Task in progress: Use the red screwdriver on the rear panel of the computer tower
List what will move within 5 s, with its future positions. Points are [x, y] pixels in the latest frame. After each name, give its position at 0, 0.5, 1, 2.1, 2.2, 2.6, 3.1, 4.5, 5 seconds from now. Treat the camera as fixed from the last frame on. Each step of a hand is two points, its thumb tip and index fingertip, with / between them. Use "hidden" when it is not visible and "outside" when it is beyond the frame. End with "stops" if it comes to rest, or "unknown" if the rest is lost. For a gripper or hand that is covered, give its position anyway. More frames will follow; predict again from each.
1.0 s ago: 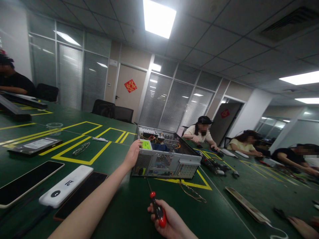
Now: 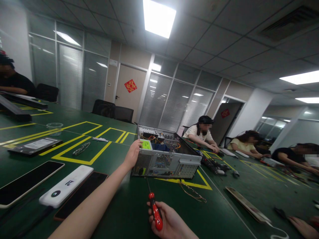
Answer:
red and black screwdriver: [154, 205] [156, 204] [156, 202] [164, 189] [164, 188] [165, 188] [164, 186] [166, 186] [162, 186]
right hand: [154, 201]/[148, 202] [155, 200]/[153, 202] [156, 199]/[154, 202] [164, 186]/[160, 186] [164, 186]/[160, 186] [165, 186]/[161, 186] [170, 196]/[162, 183] [171, 195]/[163, 194] [173, 195]/[161, 185]

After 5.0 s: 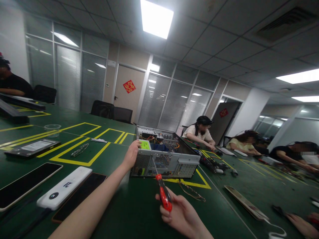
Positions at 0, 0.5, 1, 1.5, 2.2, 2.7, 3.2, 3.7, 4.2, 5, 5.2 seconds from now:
red and black screwdriver: [161, 186] [163, 185] [162, 185] [164, 183] [164, 186] [149, 208] [147, 202] [146, 203] [133, 207] [135, 205] [130, 206]
right hand: [172, 195]/[160, 185] [171, 196]/[161, 192] [171, 194]/[162, 186] [174, 197]/[164, 184] [171, 187]/[163, 191] [148, 206]/[143, 202] [145, 199]/[141, 196] [143, 199]/[140, 197] [134, 227]/[126, 208] [130, 210]/[130, 207] [132, 230]/[126, 207]

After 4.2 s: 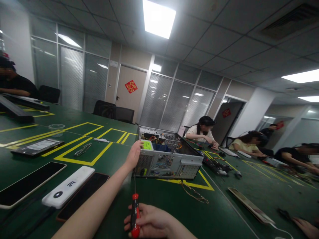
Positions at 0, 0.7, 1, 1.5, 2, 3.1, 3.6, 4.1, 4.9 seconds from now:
red and black screwdriver: [135, 207] [138, 206] [132, 206] [140, 204] [137, 203] [138, 204] [134, 207] [136, 209] [152, 192]
right hand: [136, 228]/[128, 208] [132, 210]/[132, 207] [135, 231]/[129, 207] [136, 202]/[133, 208] [137, 215]/[131, 209] [137, 208]/[132, 211] [135, 221]/[127, 210] [138, 223]/[129, 212] [152, 195]/[147, 194]

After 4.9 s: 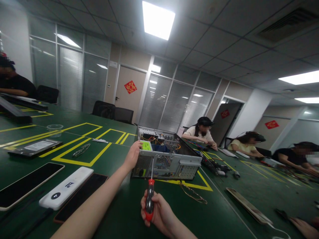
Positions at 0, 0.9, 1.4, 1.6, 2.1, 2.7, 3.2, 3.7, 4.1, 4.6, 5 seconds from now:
red and black screwdriver: [151, 193] [153, 192] [155, 191] [155, 191] [160, 189] [160, 187] [162, 186] stops
right hand: [150, 195]/[145, 195] [154, 192]/[148, 193] [153, 187]/[150, 195] [153, 186]/[151, 191] [158, 183]/[157, 190] [160, 179]/[156, 186] [160, 178]/[156, 185] [163, 180]/[156, 185] [162, 180]/[158, 185] [165, 179]/[159, 182] [162, 179]/[163, 182]

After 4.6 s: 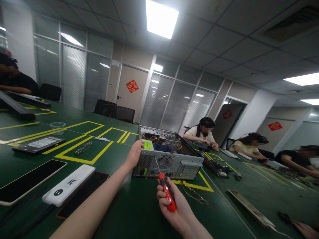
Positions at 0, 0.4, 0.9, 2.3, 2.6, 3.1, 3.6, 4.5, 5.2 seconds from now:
red and black screwdriver: [165, 186] [165, 185] [143, 203] [144, 203] [141, 206] [141, 204] [144, 203] stops
right hand: [166, 179]/[161, 182] [163, 179]/[164, 182] [141, 196]/[137, 200] [143, 196]/[141, 205] [143, 197]/[135, 203] [143, 196]/[136, 202] [145, 195]/[138, 201] [144, 193]/[141, 202] [143, 192]/[141, 201]

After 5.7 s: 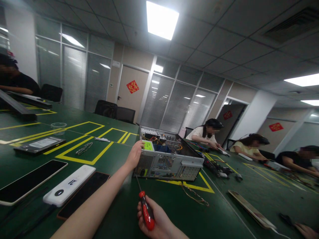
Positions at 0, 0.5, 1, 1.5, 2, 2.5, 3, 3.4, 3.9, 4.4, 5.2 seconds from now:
red and black screwdriver: [145, 204] [146, 202] [152, 189] [150, 188] [150, 185] [151, 182] [147, 188] [150, 182] [148, 185] [150, 183] [147, 206]
right hand: [143, 195]/[141, 202] [147, 194]/[141, 201] [152, 179]/[147, 187] [154, 187]/[145, 184] [154, 184]/[143, 182] [158, 192]/[147, 189] [153, 204]/[143, 190] [157, 195]/[145, 190] [157, 196]/[144, 189] [156, 192]/[145, 190] [141, 205]/[141, 211]

